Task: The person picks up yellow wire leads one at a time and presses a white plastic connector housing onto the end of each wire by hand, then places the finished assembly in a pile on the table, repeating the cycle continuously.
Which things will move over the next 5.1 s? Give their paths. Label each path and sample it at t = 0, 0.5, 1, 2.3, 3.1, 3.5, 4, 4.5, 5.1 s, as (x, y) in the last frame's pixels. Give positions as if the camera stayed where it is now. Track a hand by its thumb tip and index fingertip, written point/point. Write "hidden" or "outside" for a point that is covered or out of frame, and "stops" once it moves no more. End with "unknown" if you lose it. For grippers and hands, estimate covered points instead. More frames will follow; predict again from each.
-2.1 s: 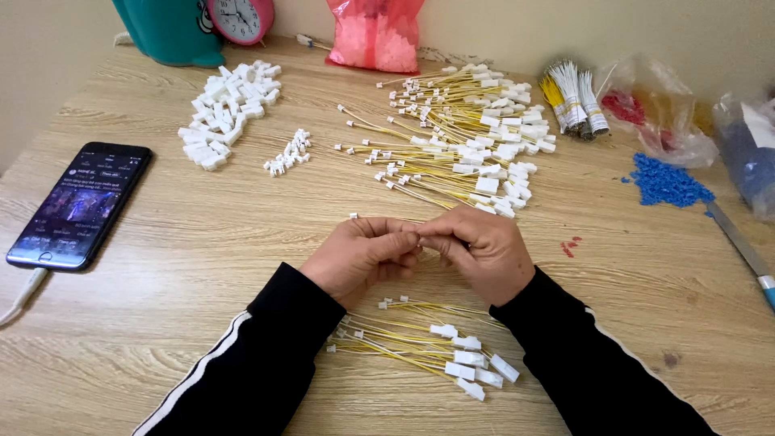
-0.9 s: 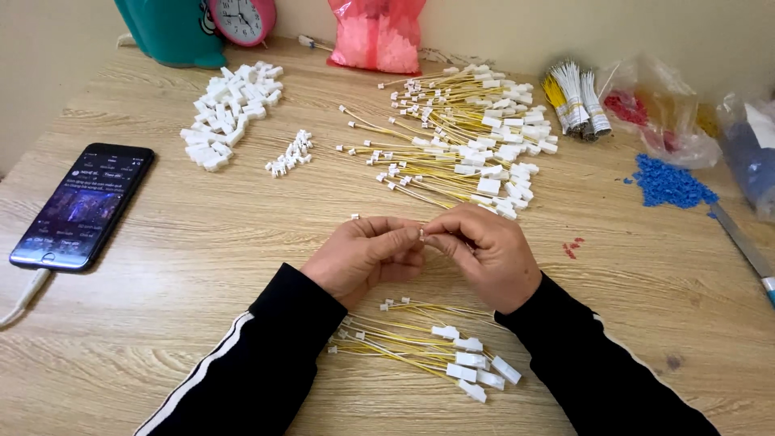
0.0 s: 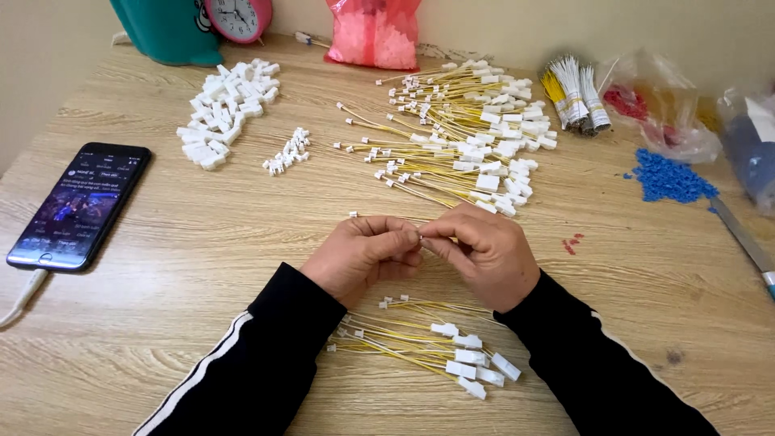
yellow wire lead with white connectors: (423, 239) (425, 235) (426, 237) (432, 224) (425, 228) (440, 240) (451, 242) stops
yellow wire lead with white connectors: (451, 304) (451, 304) (451, 304) (451, 304) (451, 304) (451, 304) (475, 261) (482, 241) (476, 245)
left hand: (418, 237)/(419, 236) (420, 235)/(423, 235) (421, 233)/(423, 233) (388, 209)/(393, 213) (419, 226)/(422, 227) (387, 206)/(378, 186) (400, 214)/(420, 223) (413, 236)/(421, 229) (408, 236)/(407, 219)
right hand: (425, 234)/(417, 231) (431, 238)/(423, 230) (430, 228)/(420, 223) (442, 240)/(457, 219) (430, 230)/(431, 229) (492, 293)/(486, 270) (524, 280)/(524, 274) (534, 265)/(533, 262) (522, 274)/(516, 258)

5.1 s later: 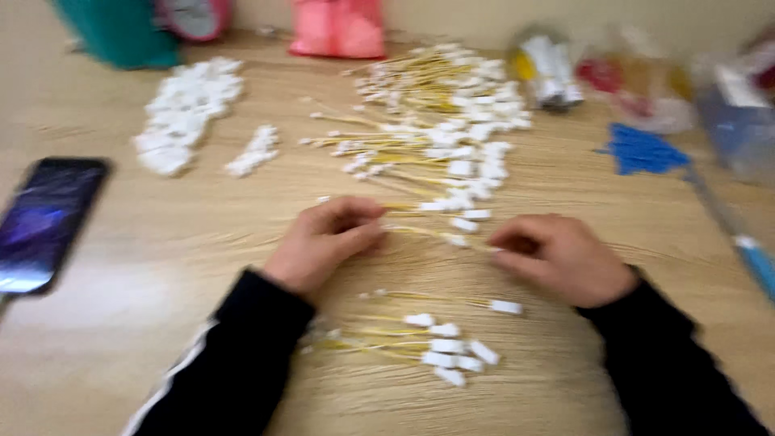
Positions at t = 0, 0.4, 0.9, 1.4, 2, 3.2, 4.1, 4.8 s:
yellow wire lead with white connectors: (446, 235) (440, 240) (441, 243) (441, 246) (446, 246) (394, 232) stops
left hand: (379, 231)/(378, 213) (372, 231)/(379, 223) (374, 232)/(381, 226) (372, 234)/(381, 228) (384, 238)/(391, 224) (388, 233)/(389, 215) (393, 234)/(390, 208) (388, 237)/(386, 204)
right hand: (496, 261)/(490, 244) (590, 233)/(567, 229) (574, 242)/(555, 242) (531, 247)/(534, 245) (520, 248)/(518, 234) (398, 237)/(396, 239) (404, 235)/(395, 225) (396, 234)/(388, 229)

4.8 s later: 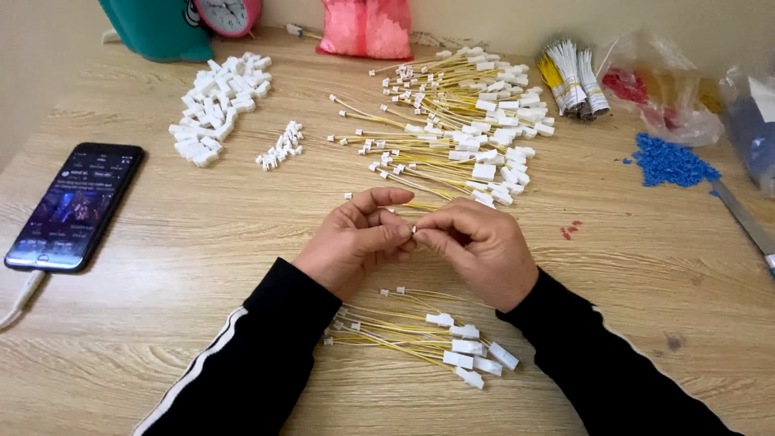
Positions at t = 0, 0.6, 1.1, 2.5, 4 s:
yellow wire lead with white connectors: (418, 230) (421, 229) (409, 220) (448, 221) (448, 221)
yellow wire lead with white connectors: (453, 296) (453, 296) (453, 296) (434, 234) (461, 239)
left hand: (411, 232)/(409, 199) (417, 232)/(418, 199) (374, 185)/(368, 171) (397, 227)/(408, 219) (399, 229)/(409, 218)
right hand: (420, 228)/(413, 223) (423, 233)/(413, 220) (432, 267)/(425, 247) (462, 243)/(459, 237) (551, 279)/(551, 273)

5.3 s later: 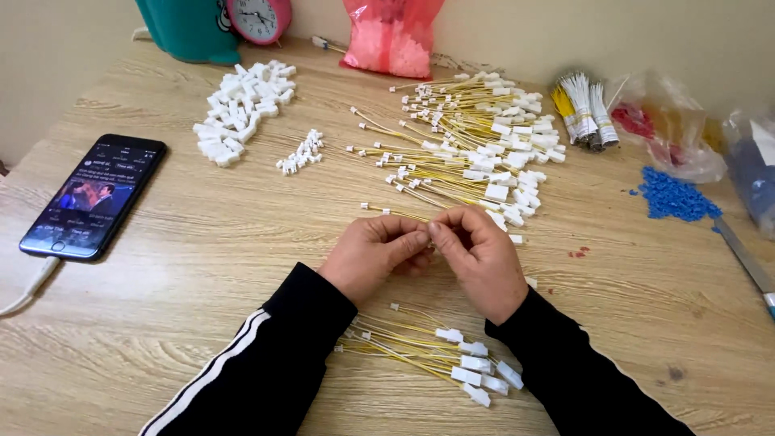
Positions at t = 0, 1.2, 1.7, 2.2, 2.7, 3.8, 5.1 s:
yellow wire lead with white connectors: (434, 243) (429, 237) (430, 240) (431, 239) (432, 240) (449, 249) hidden
yellow wire lead with white connectors: (458, 331) (458, 331) (458, 331) (458, 331) (458, 331) (433, 318) (451, 249)
left hand: (426, 238)/(432, 233) (419, 233)/(421, 214) (422, 238)/(424, 216) (424, 236)/(422, 213) (424, 235)/(420, 211) (385, 198)/(382, 188) (423, 241)/(429, 234)
right hand: (434, 221)/(432, 225) (435, 234)/(433, 231) (431, 238)/(429, 232) (434, 237)/(433, 235) (440, 238)/(433, 235) (429, 328)/(441, 316) (467, 263)/(462, 246)

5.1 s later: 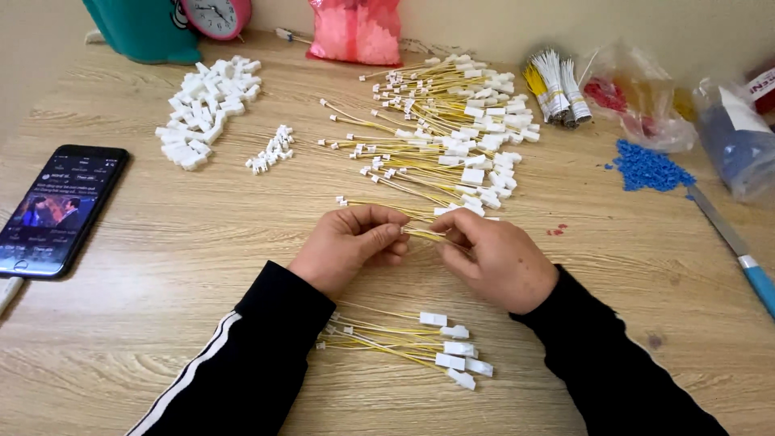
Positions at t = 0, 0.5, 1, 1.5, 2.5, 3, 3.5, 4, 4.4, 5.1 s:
yellow wire lead with white connectors: (426, 235) (448, 238) (452, 255) (461, 262) (409, 237) (411, 237) (408, 226) (407, 230) stops
left hand: (398, 229)/(405, 222) (385, 227)/(393, 220) (389, 225)/(394, 217) (399, 232)/(404, 222) (405, 228)/(408, 226) (406, 235)/(410, 228) (398, 225)/(398, 204) (403, 228)/(398, 202) stops
right hand: (442, 248)/(437, 231) (533, 226)/(504, 198) (531, 273)/(527, 265) (527, 249)/(522, 255) (411, 223)/(400, 219) (414, 224)/(403, 221) (419, 225)/(412, 220) (412, 227)/(406, 224) (414, 227)/(406, 228) (417, 235)/(409, 224)

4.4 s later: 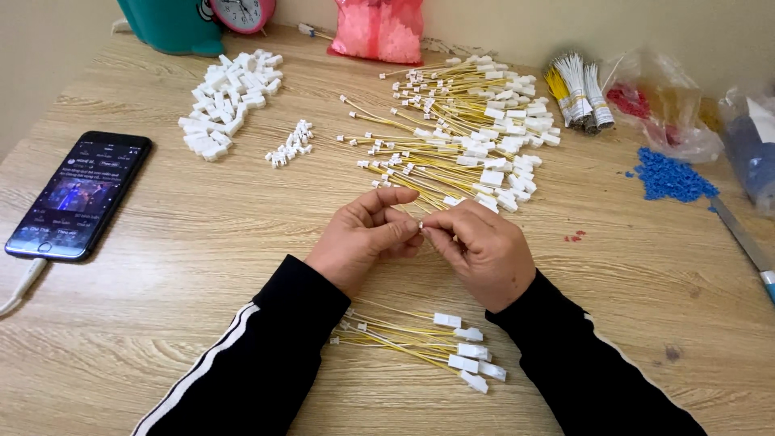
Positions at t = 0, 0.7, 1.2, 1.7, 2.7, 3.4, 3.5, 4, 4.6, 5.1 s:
yellow wire lead with white connectors: (402, 311) (402, 311) (402, 311) (405, 312) (484, 229) (482, 244) (480, 243) (467, 255) stops
left hand: (418, 225)/(416, 197) (420, 228)/(417, 193) (413, 221)/(413, 188) (398, 200)/(399, 190) (413, 225)/(419, 218) (409, 225)/(418, 219) (409, 228)/(417, 220) (407, 240)/(411, 229) (406, 238)/(412, 235) (410, 240)/(414, 236)
right hand: (429, 222)/(422, 223) (431, 231)/(424, 220) (429, 219)/(419, 211) (436, 314)/(445, 308) (548, 237)/(529, 247) (535, 256)/(527, 247) (535, 258)/(526, 248) (562, 257)/(555, 242) (583, 246)/(566, 234) (564, 248)/(561, 242)

